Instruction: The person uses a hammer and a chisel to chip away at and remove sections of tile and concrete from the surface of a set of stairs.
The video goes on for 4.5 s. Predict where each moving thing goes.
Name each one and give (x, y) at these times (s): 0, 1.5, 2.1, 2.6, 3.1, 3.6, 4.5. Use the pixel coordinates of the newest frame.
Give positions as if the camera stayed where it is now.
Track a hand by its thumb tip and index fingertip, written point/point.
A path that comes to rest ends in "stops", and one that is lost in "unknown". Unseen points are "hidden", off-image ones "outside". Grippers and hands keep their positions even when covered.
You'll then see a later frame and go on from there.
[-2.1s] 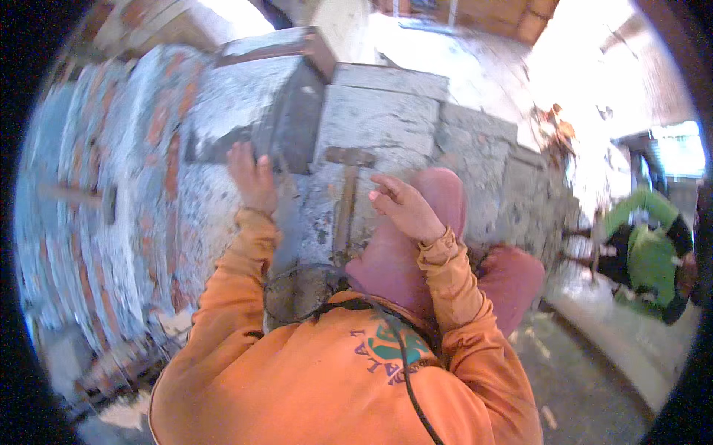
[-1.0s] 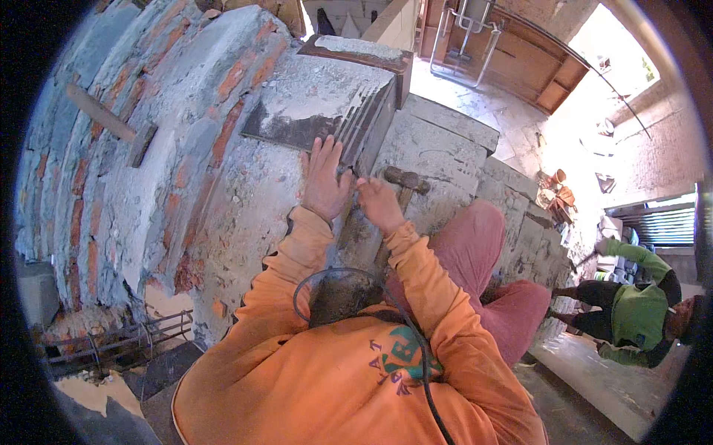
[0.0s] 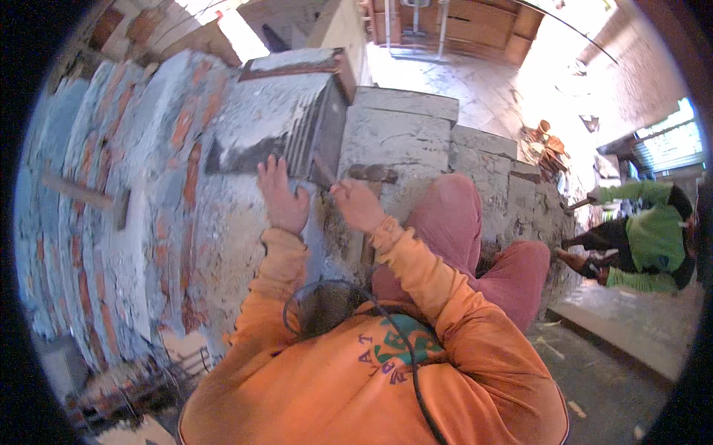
left hand: (296, 187)/(281, 160) (295, 187)/(278, 156) (318, 176)/(287, 151) (335, 188)/(300, 152) (343, 197)/(309, 157) (344, 199)/(315, 166) (322, 187)/(312, 163)
right hand: (334, 189)/(340, 192) (328, 196)/(333, 202) (346, 235)/(353, 230) (348, 233)/(354, 226) (350, 234)/(355, 227) (350, 235)/(356, 227) (343, 177)/(335, 189)

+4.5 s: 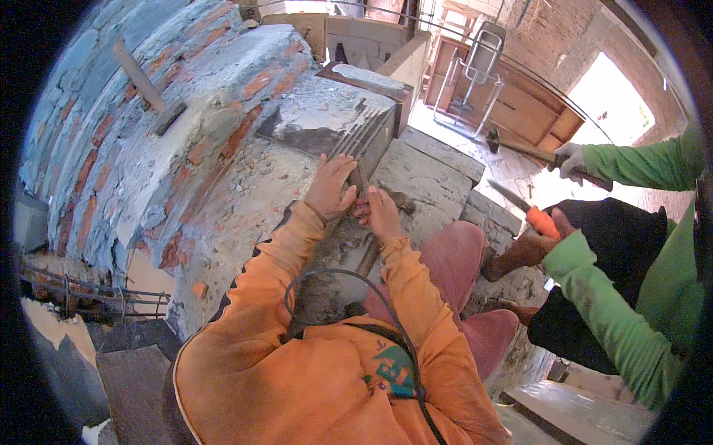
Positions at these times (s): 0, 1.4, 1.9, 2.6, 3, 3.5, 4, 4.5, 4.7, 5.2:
wooden-handled ball-peen hammer: (392, 214) (392, 214) (392, 214) (392, 214) (389, 216) (402, 211) (397, 223) (389, 236) (393, 233) (377, 233)
thin steel chisel: (361, 184) (363, 182) (368, 181) (376, 227) (364, 255) (382, 253) (355, 254) (355, 258) (348, 260) (352, 263)
left hand: (352, 189)/(353, 164) (370, 192)/(374, 203) (374, 206)/(378, 214) (372, 256)/(371, 256) (363, 265)/(358, 263) (377, 271)/(375, 258) (355, 270)/(353, 278) (356, 273)/(353, 284) (353, 274)/(349, 280) (354, 278)/(351, 257)
right hand: (374, 186)/(361, 195) (368, 203)/(368, 203) (373, 218)/(372, 214) (390, 252)/(389, 248) (368, 237)/(384, 235) (388, 219)/(384, 223) (388, 239)/(388, 240) (384, 266)/(386, 262) (385, 258)/(386, 256) (371, 249)/(375, 250)

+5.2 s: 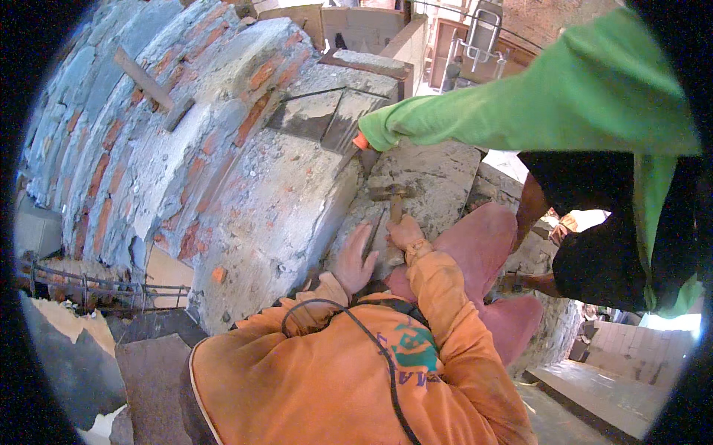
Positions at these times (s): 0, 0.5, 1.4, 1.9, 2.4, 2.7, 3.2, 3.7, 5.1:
dark grooved tile piece: (350, 119) (350, 119) (350, 119) (322, 172) (343, 170) (338, 135) (341, 124) (356, 131) (536, 381)
flat dark tile shard: (306, 115) (306, 115) (316, 118) (315, 121) (324, 122) (307, 116) (322, 112) (345, 107) (535, 382)
left hand: (375, 250)/(371, 229) (315, 204)/(317, 192) (295, 106)/(276, 96) (292, 105)/(278, 102) (293, 112)/(278, 109) (290, 120)/(276, 118) (302, 119)/(287, 121) (320, 125)/(302, 121) (446, 228)/(448, 217)
right hand: (391, 224)/(395, 226) (389, 217)/(399, 208) (381, 212)/(394, 193) (349, 166)/(353, 174) (384, 174)/(382, 179) (392, 146)/(387, 150) (364, 139)/(373, 139) (362, 151)/(367, 154) (525, 376)/(522, 381)

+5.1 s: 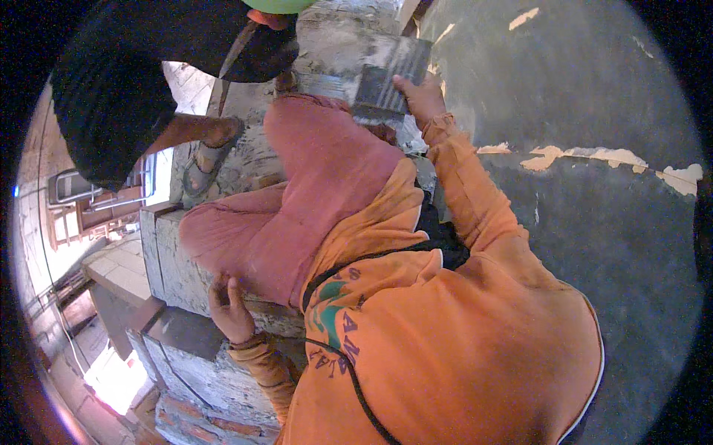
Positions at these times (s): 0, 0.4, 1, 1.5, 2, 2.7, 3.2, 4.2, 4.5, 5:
wooden-handled ball-peen hammer: (243, 300) (243, 300) (243, 300) (243, 300) (256, 287) (238, 280) (173, 280) (177, 277) (182, 285) (178, 295)
thin steel chisel: (285, 317) (285, 317) (285, 317) (285, 317) (272, 330) (252, 351) (186, 339) (169, 330) (169, 327) (168, 320)
dark grooved tile piece: (390, 80) (419, 113) hidden hidden hidden hidden hidden hidden hidden hidden
flat dark tile shard: (399, 62) (405, 121) hidden hidden hidden hidden hidden hidden hidden hidden
left hand: (233, 281)/(224, 274) (221, 283)/(209, 282) (254, 318)/(234, 323) (241, 366)/(235, 370) (272, 310)/(270, 311) (256, 338)/(248, 340) (190, 331)/(189, 332) (166, 330)/(163, 321) (165, 329)/(158, 320) (164, 327)/(157, 318)
right hand: (392, 77)/(401, 74) (416, 118)/(433, 120) (401, 87)/(408, 82) (217, 259)/(209, 253) (256, 289)/(254, 273) (229, 285)/(231, 272) (177, 282)/(170, 277) (188, 276)/(173, 262) (192, 280)/(176, 270) (187, 302)/(184, 294)

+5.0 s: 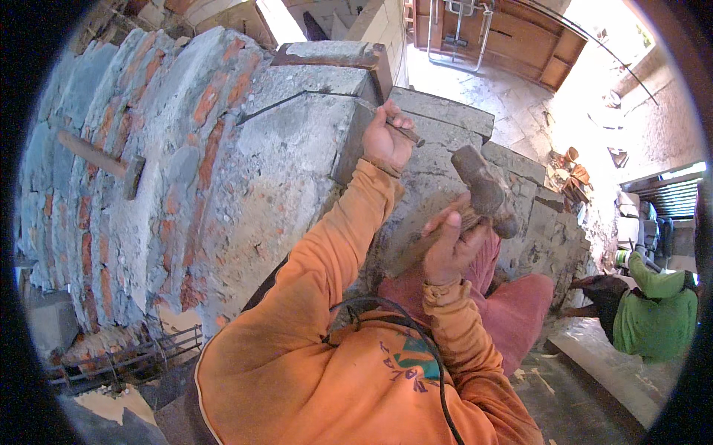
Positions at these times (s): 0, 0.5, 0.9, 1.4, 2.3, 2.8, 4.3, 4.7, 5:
wooden-handled ball-peen hammer: (468, 211) (435, 188) (441, 198) (423, 190) (457, 209) (467, 204) (483, 177) (450, 152) (462, 160)
thin steel chisel: (392, 125) (381, 116) (377, 123) (377, 120) (398, 128) (396, 111) (400, 100) (394, 101) (401, 97)
left hand: (376, 107)/(390, 102) (372, 105)/(387, 102) (363, 104)/(377, 99) (362, 105)/(376, 102) (397, 119)/(409, 117) (388, 97)/(402, 104) (379, 88)/(400, 90) (372, 92)/(395, 93) (377, 89)/(398, 91)
right hand: (448, 207)/(451, 200) (434, 188)/(431, 189) (439, 190)/(435, 192) (420, 188)/(419, 188) (461, 200)/(458, 196) (466, 199)/(463, 196) (486, 154)/(471, 161) (467, 141)/(456, 146) (482, 147)/(467, 148)

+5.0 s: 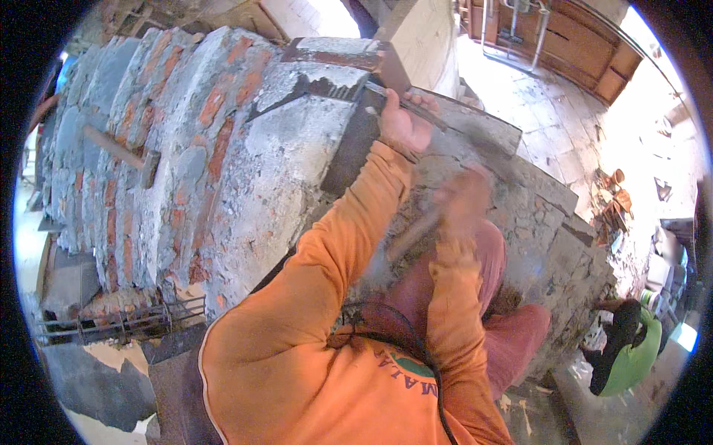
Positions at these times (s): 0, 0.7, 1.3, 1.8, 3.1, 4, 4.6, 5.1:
wooden-handled ball-peen hammer: (459, 187) (455, 173) (451, 172) (488, 190) (479, 190) (465, 170) (485, 154) (470, 146)
left hand: (383, 94)/(402, 98) (404, 94)/(410, 95) (409, 97)/(419, 94) (410, 96)/(419, 93) (403, 92)/(415, 95) (399, 94)/(412, 96) (392, 96)/(409, 93) (394, 101)/(407, 100)
right hand: (488, 173)/(470, 172) (465, 157)/(450, 171) (458, 147)/(446, 157) (480, 162)/(463, 168) (495, 172)/(482, 180) (477, 150)/(463, 159) (483, 138)/(473, 149) (464, 130)/(469, 133)

